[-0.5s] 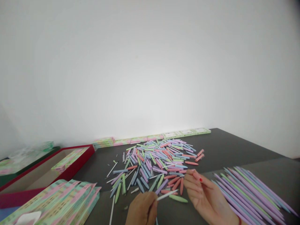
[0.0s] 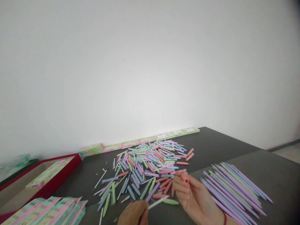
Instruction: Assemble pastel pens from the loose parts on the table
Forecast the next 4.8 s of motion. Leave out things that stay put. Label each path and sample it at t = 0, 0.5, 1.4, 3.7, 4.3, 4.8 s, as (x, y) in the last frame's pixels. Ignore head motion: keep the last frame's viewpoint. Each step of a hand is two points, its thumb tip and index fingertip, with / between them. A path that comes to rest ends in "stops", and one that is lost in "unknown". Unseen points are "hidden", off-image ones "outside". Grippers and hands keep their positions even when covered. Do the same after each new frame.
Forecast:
white pen refill: (158, 201) (157, 201) (154, 198) (160, 209) (159, 201) (155, 200)
coral pink pen barrel: (186, 180) (170, 187) (170, 189) (169, 196) (170, 189) (169, 190)
right hand: (183, 173)/(184, 176) (173, 180)/(173, 188) (176, 180)/(175, 188) (167, 188)/(171, 194) (169, 181)/(168, 187) (170, 183)/(167, 189)

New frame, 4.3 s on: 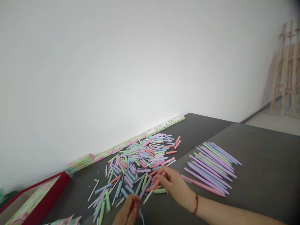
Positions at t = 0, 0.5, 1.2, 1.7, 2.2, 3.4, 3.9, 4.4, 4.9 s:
white pen refill: (148, 197) (147, 196) (145, 205) (125, 188) (125, 187) (140, 192) (142, 192) (139, 192) (138, 192)
coral pink pen barrel: (157, 183) (156, 184) (151, 198) (152, 209) hidden (145, 204) (145, 204) (145, 204) (150, 193)
right hand: (155, 175)/(156, 181) (156, 177)/(156, 182) (154, 191)/(156, 195) (152, 208)/(151, 204) (131, 198)/(132, 201) (143, 186)/(147, 185) (140, 196)/(142, 191) (144, 196)/(144, 189) (154, 187)/(156, 190)

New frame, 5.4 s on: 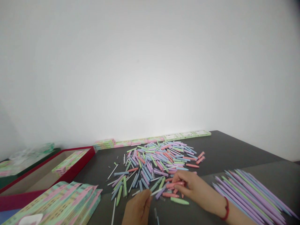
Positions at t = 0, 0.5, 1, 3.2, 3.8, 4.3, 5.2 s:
white pen refill: (157, 192) (157, 192) (158, 199) (162, 191) (160, 188) (149, 183) (139, 179)
coral pink pen barrel: (176, 184) (177, 183) (170, 195) (199, 175) (197, 180) (178, 219) hidden
coral pink pen barrel: hidden hidden hidden (174, 183) (174, 183) (174, 183) (167, 191)
left hand: (150, 197)/(151, 206) (150, 197)/(150, 207) (153, 201)/(156, 207) (156, 200)/(156, 209) (155, 197)/(154, 209) (147, 190)/(149, 197) (140, 187)/(143, 197)
right hand: (173, 185)/(176, 189) (176, 185)/(177, 188) (168, 195)/(170, 198) (200, 171)/(198, 176) (199, 170)/(198, 180) outside/(178, 223) (167, 194)/(166, 194)

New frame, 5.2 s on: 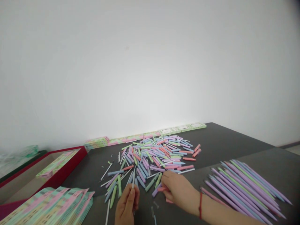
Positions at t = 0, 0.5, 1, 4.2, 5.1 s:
white pen refill: (134, 179) (156, 189) (163, 201) (177, 218) (161, 217)
coral pink pen barrel: (164, 189) (174, 192) (176, 195) (175, 184) (169, 197)
left hand: (135, 187)/(139, 196) (150, 198)/(152, 203) (154, 206)/(160, 205) unknown
right hand: (164, 190)/(163, 190) (172, 189)/(173, 194) (168, 203)/(168, 205) (175, 187)/(176, 190) (167, 193)/(166, 199)

